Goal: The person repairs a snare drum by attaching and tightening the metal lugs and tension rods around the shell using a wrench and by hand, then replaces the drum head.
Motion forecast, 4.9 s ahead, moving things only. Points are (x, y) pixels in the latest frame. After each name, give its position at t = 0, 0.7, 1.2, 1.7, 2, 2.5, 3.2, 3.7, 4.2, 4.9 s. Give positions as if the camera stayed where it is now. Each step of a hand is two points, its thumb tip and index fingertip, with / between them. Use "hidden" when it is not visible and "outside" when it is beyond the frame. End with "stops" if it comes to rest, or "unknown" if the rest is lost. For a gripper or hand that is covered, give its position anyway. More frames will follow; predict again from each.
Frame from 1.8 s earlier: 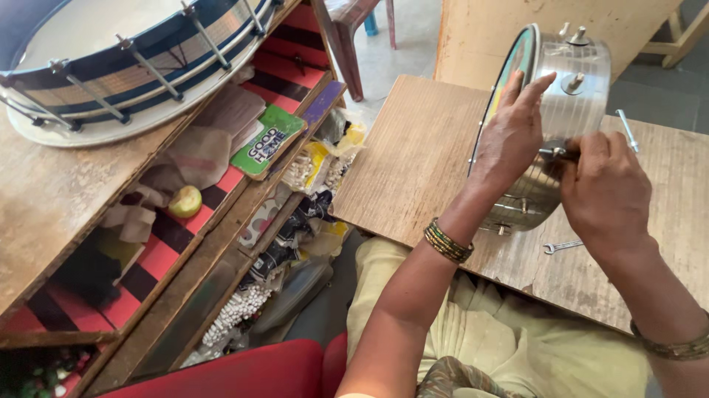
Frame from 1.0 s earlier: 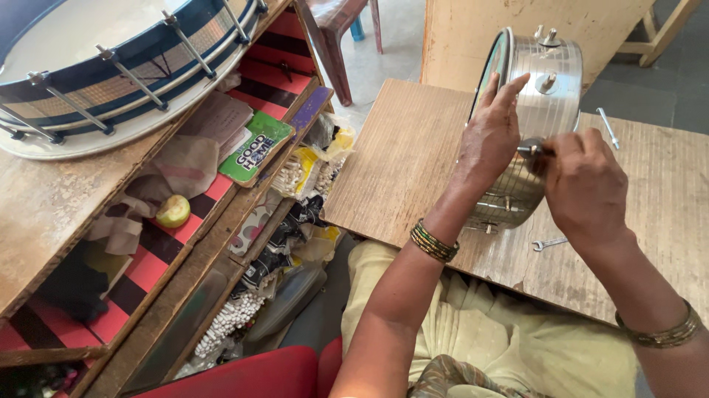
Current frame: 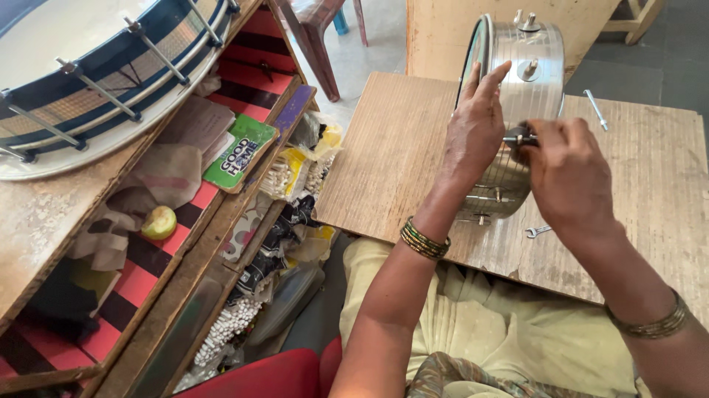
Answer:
steel drum shell: (512, 116) (510, 115) (512, 114) (513, 115) (512, 115) (513, 113) (510, 116) (501, 131) (501, 172) (501, 166)
hooked metal tension rod: (513, 138) (514, 137) (512, 139) (515, 139) (515, 138) (516, 137) (504, 142) (491, 159) (496, 157) (491, 136)
left hand: (497, 89)/(507, 58) (496, 91)/(508, 59) (495, 91)/(506, 61) (496, 91)/(506, 61) (497, 91)/(507, 59) (497, 92)/(508, 60) (513, 140)/(497, 134) (491, 162)/(477, 153) (497, 161)/(484, 152) (482, 142)/(462, 107)
right hand: (530, 145)/(534, 133) (534, 143)/(533, 130) (538, 145)/(533, 126) (534, 145)/(536, 128) (536, 142)/(535, 129) (538, 142)/(535, 127) (530, 142)/(535, 134) (517, 165)/(516, 148) (531, 172)/(527, 148) (531, 156)/(531, 134)

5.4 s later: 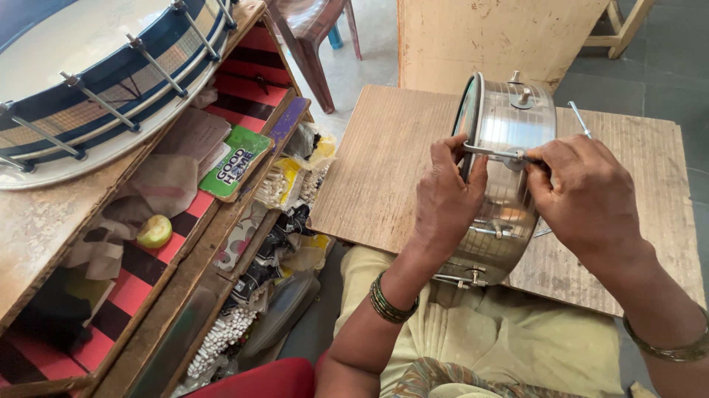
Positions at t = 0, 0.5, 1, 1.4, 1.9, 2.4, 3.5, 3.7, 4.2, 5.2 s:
steel drum shell: (502, 179) (498, 180) (492, 177) (479, 178) (475, 181) (476, 181) (464, 162) (463, 159) (468, 163) (478, 174)
small open-ended wrench: (543, 233) (543, 233) (543, 233) (543, 233) (543, 233) (543, 233) (543, 233) (543, 233) (524, 234) (547, 228)
hooked metal tension rod: (493, 153) (496, 150) (541, 142) (507, 144) (515, 151) (455, 160) (567, 229) stops
hooked metal tension rod with nut: (490, 232) (490, 232) (490, 232) (490, 232) (490, 232) (490, 232) (519, 186) (516, 184) (509, 182) (472, 208)
left hand: (484, 158)/(458, 139) (479, 155)/(469, 139) (467, 149)/(472, 138) (445, 154)/(455, 139) (438, 175)/(466, 133) (443, 164)/(465, 132) (456, 221)/(429, 206) (456, 222)/(429, 208) (461, 223)/(435, 209) (474, 226)/(454, 209)
right hand: (531, 170)/(534, 157) (526, 166)/(526, 145) (563, 145)/(568, 131) (524, 149)/(529, 134) (535, 153)/(535, 143) (460, 163)/(455, 144) (578, 218)/(576, 204) (577, 223)/(572, 217) (531, 237)/(529, 236) (522, 252)/(518, 247)

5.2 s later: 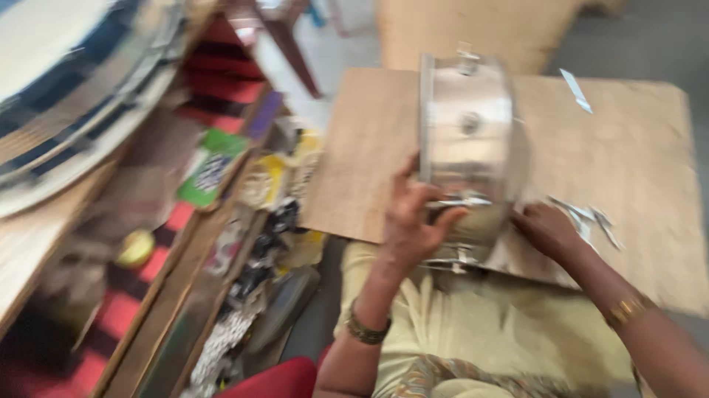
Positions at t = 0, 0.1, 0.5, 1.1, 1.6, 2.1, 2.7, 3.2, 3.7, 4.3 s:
steel drum shell: (468, 155) (477, 154) (466, 149) (470, 167) (485, 164) (481, 163) (457, 154) (485, 160) (488, 159) (489, 165)
small open-ended wrench: (543, 202) (546, 201) (557, 198) (632, 192) (620, 196) (572, 194) (510, 168) (506, 173) (506, 240) (531, 194)
hooked metal tension rod with nut: (456, 203) (458, 203) (448, 200) (482, 209) (512, 235) (499, 231) (463, 226) (462, 228) (473, 230) (476, 234)
left hand: (466, 209)/(445, 194) (469, 207)/(448, 190) (458, 198)/(441, 186) (472, 206)/(456, 201) (502, 239)/(481, 232) (500, 238)/(480, 229) (471, 238)/(450, 232) (473, 242)/(453, 231) (475, 239)/(458, 228) (479, 241)/(462, 226)
right hand: (520, 226)/(515, 221) (528, 225)/(522, 218) (568, 182)/(578, 184) (667, 162)/(671, 146) (636, 172)/(638, 155) (563, 178)/(573, 154) (503, 179)/(499, 152) (500, 199)/(501, 181) (521, 290)/(529, 287) (528, 171)/(520, 153)

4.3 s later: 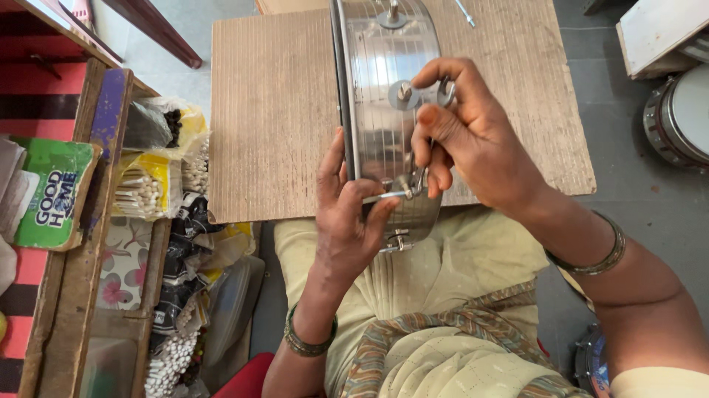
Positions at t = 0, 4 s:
steel drum shell: (390, 111) (371, 133)
small open-ended wrench: (430, 138) (394, 133)
hooked metal tension rod with nut: (388, 196) (372, 189)
left hand: (400, 197)/(379, 185) (385, 13)/(363, 26)
right hand: (427, 108)/(417, 89) (382, 119)/(366, 95)

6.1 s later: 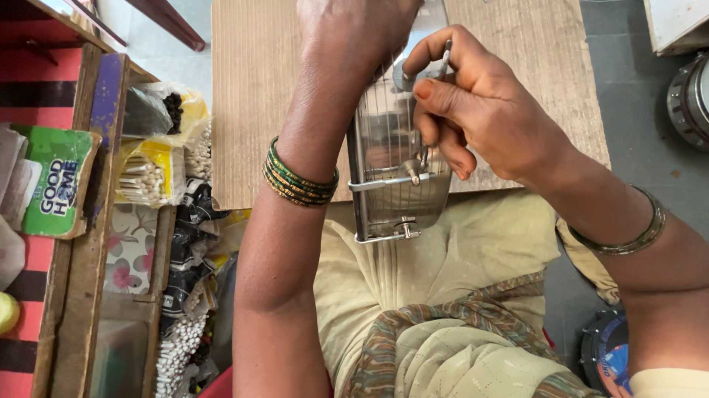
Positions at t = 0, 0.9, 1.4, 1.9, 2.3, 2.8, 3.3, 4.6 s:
steel drum shell: (397, 127) (396, 110) (395, 95) (385, 108) (385, 104) (383, 102) (384, 103) (381, 92)
small open-ended wrench: (434, 99) (468, 185) (470, 146) (471, 125) stops
right hand: (423, 84)/(413, 76) (489, 240)/(491, 239) (472, 118)/(464, 109) (487, 136)/(483, 120) (424, 187)/(409, 162) (414, 180)/(412, 160) (411, 187)/(404, 162) (420, 213)/(408, 184)

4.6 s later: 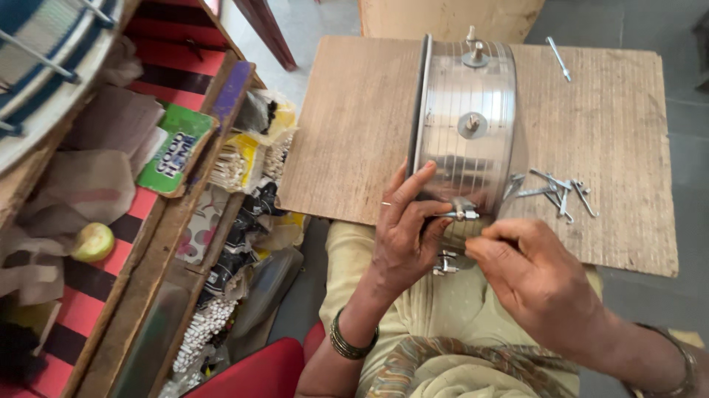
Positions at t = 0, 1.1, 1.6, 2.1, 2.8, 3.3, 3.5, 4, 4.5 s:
steel drum shell: (465, 142) (465, 146) (459, 144) (460, 148) (453, 158) (457, 157) stops
hooked metal tension rod with nut: (452, 214) (444, 214) (446, 214) (442, 217) (440, 204) stops
left hand: (449, 215)/(442, 206) (430, 220)/(421, 201) (425, 218)/(420, 208) (426, 220)/(420, 210) (422, 214)/(416, 203) stops
right hand: (476, 253)/(472, 225) (473, 230)/(480, 208) (476, 228)/(476, 206) (476, 231)/(475, 214) (470, 221)/(472, 200) (472, 220)/(473, 202) (468, 219)/(477, 200) (473, 220)/(477, 206) (473, 217)/(471, 203)

